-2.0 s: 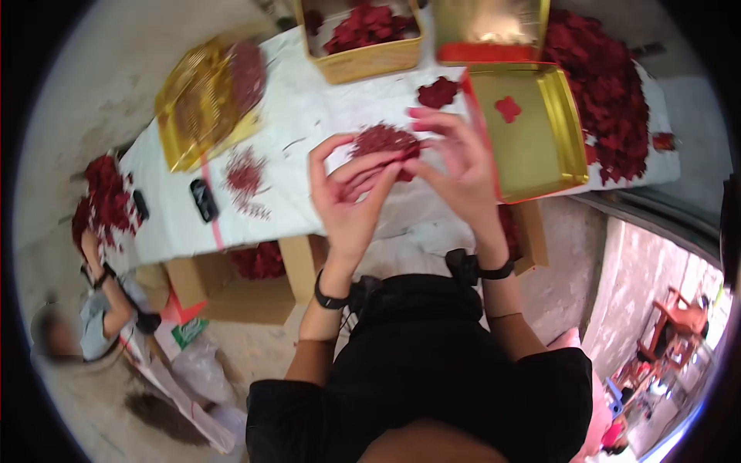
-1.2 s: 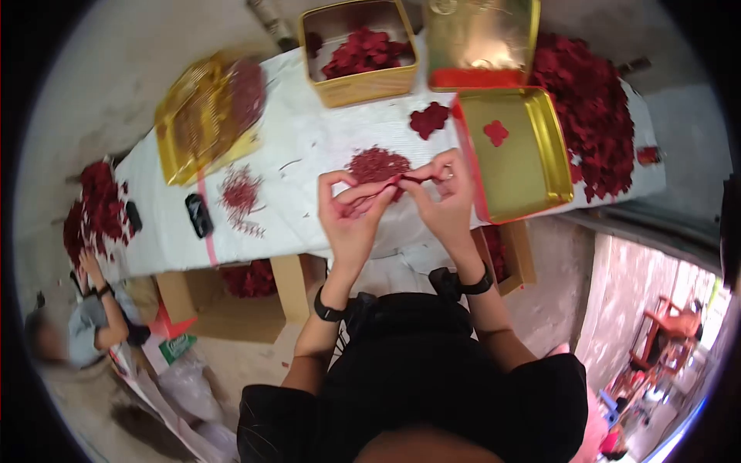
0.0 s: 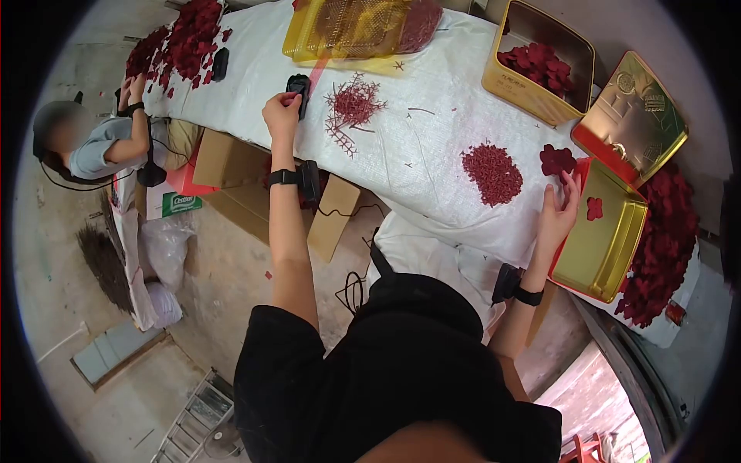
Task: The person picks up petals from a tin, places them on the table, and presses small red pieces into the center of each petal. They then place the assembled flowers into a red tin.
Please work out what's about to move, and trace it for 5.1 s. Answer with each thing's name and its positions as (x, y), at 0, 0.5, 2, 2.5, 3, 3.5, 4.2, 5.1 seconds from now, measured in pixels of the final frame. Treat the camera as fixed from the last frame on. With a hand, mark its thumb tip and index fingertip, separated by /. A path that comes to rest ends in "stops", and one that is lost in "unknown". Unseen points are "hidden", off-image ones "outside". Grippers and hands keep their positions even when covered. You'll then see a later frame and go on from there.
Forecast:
small black cap: hidden (284, 96) (466, 171) (454, 181) (454, 166) (450, 158) (451, 159) hidden
left hand: (298, 96)/(293, 96) (278, 93)/(280, 90) (474, 81)/(476, 73) (491, 78)/(496, 73) (469, 78)/(473, 73) (444, 68)/(445, 63) (451, 67)/(454, 63) (289, 99)/(285, 89)
right hand: (552, 186)/(564, 172) (555, 190)/(565, 177) (476, 186)/(470, 162) (467, 189)/(456, 175) (457, 203)/(456, 160) (425, 206)/(450, 145) (428, 196)/(445, 149) (541, 165)/(547, 156)

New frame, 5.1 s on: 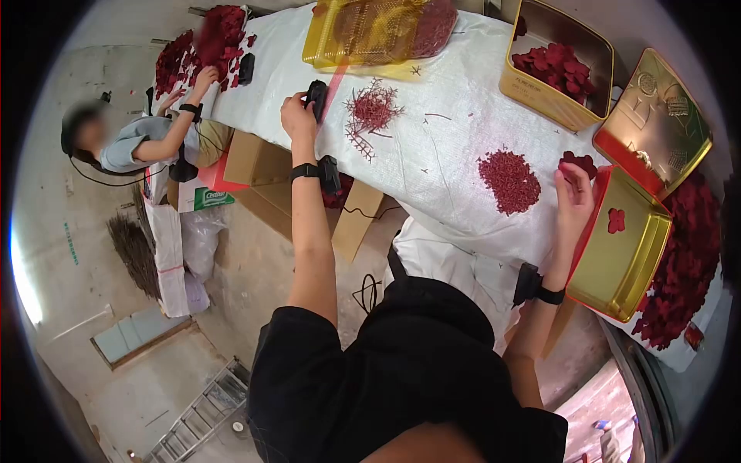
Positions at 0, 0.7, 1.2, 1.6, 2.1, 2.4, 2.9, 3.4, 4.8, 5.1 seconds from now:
small black cap: hidden (315, 96) (508, 164) (540, 242) (543, 257) (552, 254) (545, 247) (546, 240) (548, 247) (548, 248)
left hand: (311, 104)/(306, 95) (318, 93)/(312, 91) (501, 175)/(507, 150) (526, 251)/(550, 239) (527, 268)/(554, 259) (538, 280)/(562, 252) (544, 275)/(550, 245) (545, 265)/(556, 231) (551, 271)/(558, 238) (549, 271)/(556, 239)
right hand: (557, 174)/(564, 164) (572, 182)/(579, 176) (577, 167)/(581, 162) (581, 169)/(585, 165) (588, 167)/(591, 161) (599, 163)/(603, 160) (600, 154)/(605, 152) (594, 150)/(597, 147) (594, 140)/(598, 138) (593, 140)/(596, 137)

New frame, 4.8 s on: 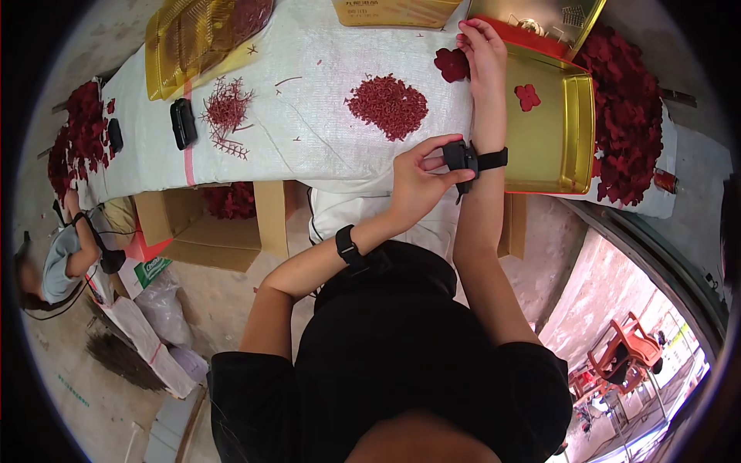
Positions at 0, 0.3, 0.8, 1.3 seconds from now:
left hand: (470, 175)/(461, 138) (468, 177)/(461, 140) (463, 171)/(452, 130) (469, 189)/(446, 137)

